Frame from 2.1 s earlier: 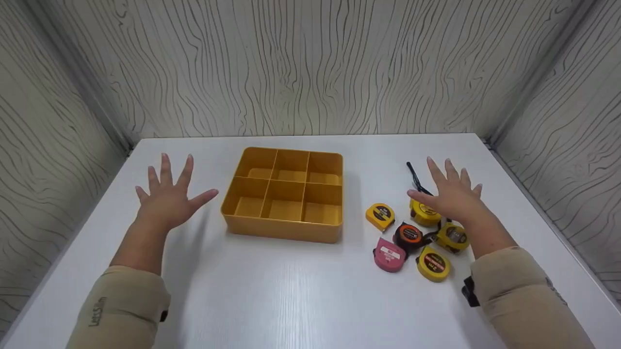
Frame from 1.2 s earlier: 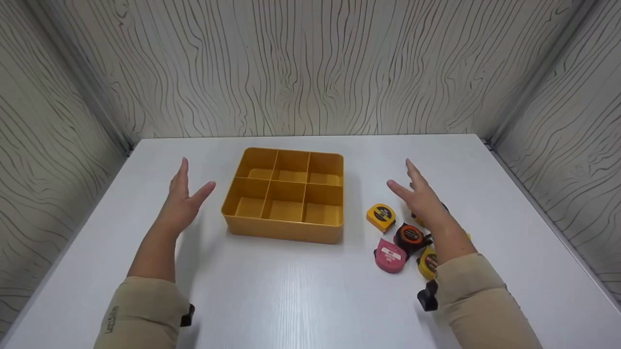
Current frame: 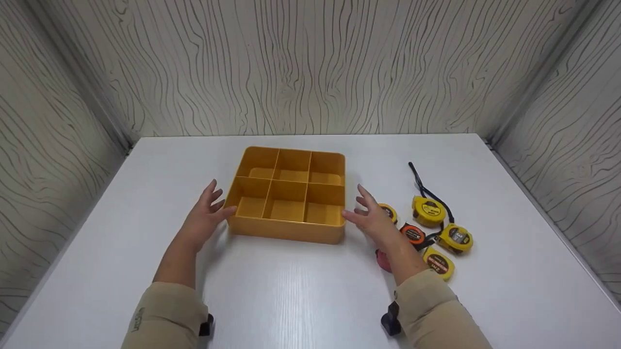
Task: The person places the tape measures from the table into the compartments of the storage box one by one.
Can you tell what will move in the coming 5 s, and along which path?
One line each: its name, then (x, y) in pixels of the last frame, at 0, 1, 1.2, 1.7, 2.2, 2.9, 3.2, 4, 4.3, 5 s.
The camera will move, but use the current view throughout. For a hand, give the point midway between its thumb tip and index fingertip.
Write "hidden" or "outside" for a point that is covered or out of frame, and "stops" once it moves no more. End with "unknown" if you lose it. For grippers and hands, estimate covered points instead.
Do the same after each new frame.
yellow six-compartment storage box: (289, 192) (289, 193) (290, 195) (295, 200) (299, 208) (306, 220) (306, 220) (306, 220) (307, 223) (313, 230)
left hand: (236, 199) (245, 210) (246, 212) (246, 214) (251, 216) (256, 219) (257, 218) (259, 215) (261, 217) (264, 223)
right hand: (357, 205) (349, 211) (351, 212) (357, 217) (363, 223) (373, 233) (370, 223) (366, 209) (367, 212) (374, 220)

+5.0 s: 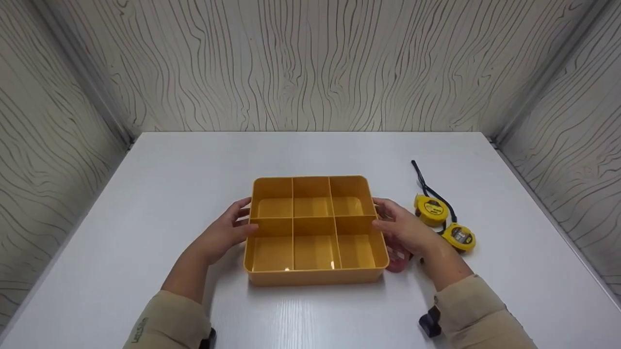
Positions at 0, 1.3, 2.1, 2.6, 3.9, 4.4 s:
right hand: (376, 218) (398, 206) (442, 203) (464, 214) (464, 243) (463, 243)

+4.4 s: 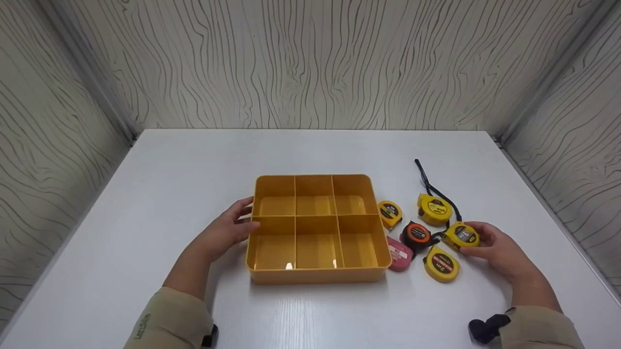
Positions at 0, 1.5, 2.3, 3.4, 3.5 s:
yellow tape measure with black and silver label: (463, 236) (469, 200) (465, 173) (439, 154) (436, 153)
right hand: (467, 243) (475, 206) (471, 183) (445, 164) (442, 162)

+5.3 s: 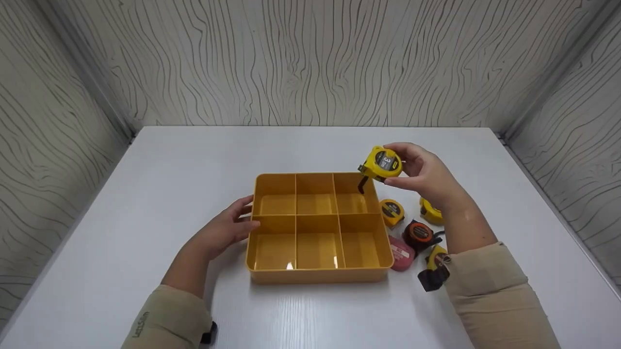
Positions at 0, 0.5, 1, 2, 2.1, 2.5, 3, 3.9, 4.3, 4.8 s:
yellow tape measure with black and silver label: (383, 163) (375, 177) (366, 188) (361, 195) (360, 196) (353, 205) stops
right hand: (391, 172) (381, 187) (374, 196) (369, 202) (369, 202) (370, 202) (371, 200) (409, 187) (434, 187) (448, 193)

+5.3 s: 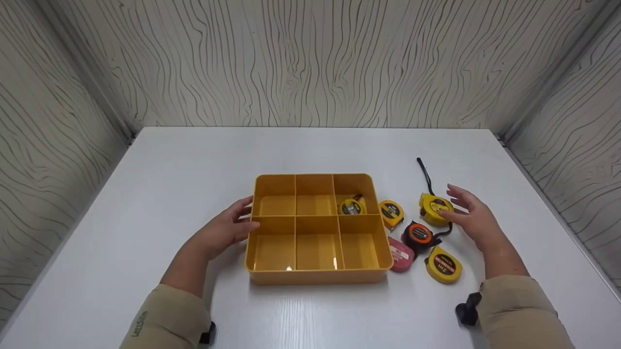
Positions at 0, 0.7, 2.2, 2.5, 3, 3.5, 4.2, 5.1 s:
yellow tape measure with yellow label: (437, 209) (437, 209) (446, 195) (448, 189) (448, 175) (441, 163) (428, 152) (416, 150)
right hand: (449, 205) (445, 215) (455, 203) (458, 196) (457, 183) (450, 171) (438, 160) (426, 159)

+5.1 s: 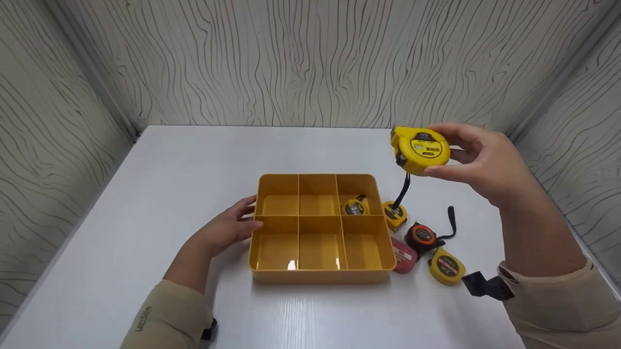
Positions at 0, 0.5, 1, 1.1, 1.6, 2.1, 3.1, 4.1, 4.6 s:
yellow tape measure with yellow label: (421, 150) (408, 165) (387, 193) (384, 197) (377, 215) (370, 226) (369, 240) (363, 252) (363, 252)
right hand: (431, 159) (419, 173) (396, 200) (394, 204) (388, 221) (381, 233) (377, 248) (381, 244) (395, 233)

